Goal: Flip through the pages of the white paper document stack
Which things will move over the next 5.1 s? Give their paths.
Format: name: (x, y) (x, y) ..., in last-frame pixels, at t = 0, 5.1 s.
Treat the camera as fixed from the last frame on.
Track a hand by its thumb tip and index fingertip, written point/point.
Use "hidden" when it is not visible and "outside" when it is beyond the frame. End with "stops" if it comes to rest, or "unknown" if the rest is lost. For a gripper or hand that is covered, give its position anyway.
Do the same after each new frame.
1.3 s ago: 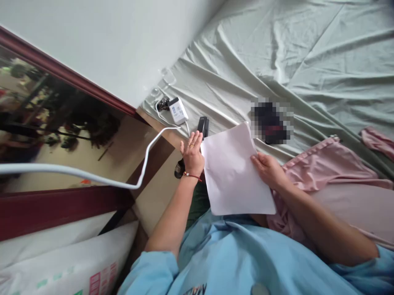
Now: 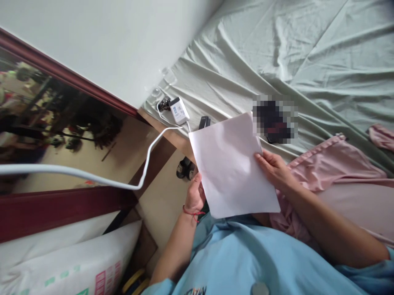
white paper document stack: (233, 168) (219, 172)
right hand: (253, 156)/(247, 157) (240, 188)/(229, 176)

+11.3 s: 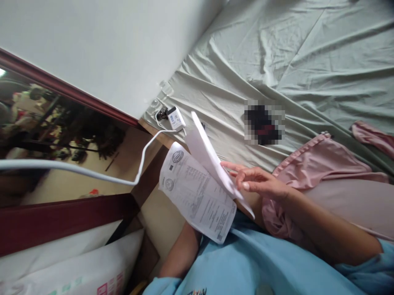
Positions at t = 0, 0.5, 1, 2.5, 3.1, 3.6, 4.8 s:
white paper document stack: (203, 180) (202, 180) (205, 187) (221, 179) (227, 183) (231, 184) (230, 179)
right hand: (242, 188)/(241, 192) (243, 198)/(230, 200) (250, 161)/(242, 167) (240, 160)/(236, 162) (242, 160)/(242, 167) (244, 161)/(250, 170) (244, 158)/(247, 167)

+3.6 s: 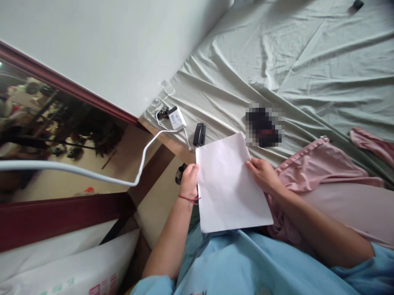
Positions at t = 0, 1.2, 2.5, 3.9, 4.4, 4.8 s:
white paper document stack: (231, 185) (230, 181) (233, 179) (229, 170) (223, 166) (225, 165)
left hand: (200, 164)/(200, 168) (197, 155)/(197, 160) (190, 147)/(199, 137) (202, 166)/(206, 163) unknown
right hand: (244, 162)/(250, 171) (244, 160)/(247, 169) (246, 159)/(248, 167) (250, 155)/(251, 162) (247, 157)/(251, 164) (247, 157)/(250, 164)

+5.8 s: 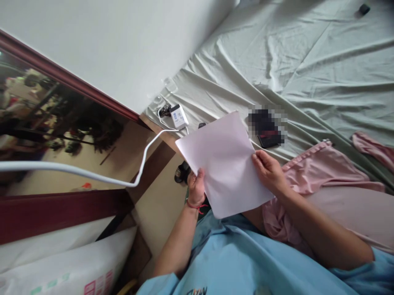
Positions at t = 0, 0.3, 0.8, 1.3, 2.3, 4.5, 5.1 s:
right hand: (252, 156)/(254, 164) (252, 155)/(251, 163) (253, 155)/(254, 164) (249, 161)/(252, 163) (251, 161)/(251, 165) (236, 186)/(227, 175) (236, 182)/(227, 161)

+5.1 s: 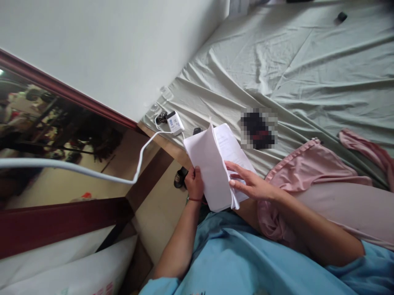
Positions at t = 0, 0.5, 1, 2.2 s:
right hand: (229, 183)/(221, 163) (233, 223)/(216, 211) (244, 162)/(239, 157) (248, 165)/(246, 167)

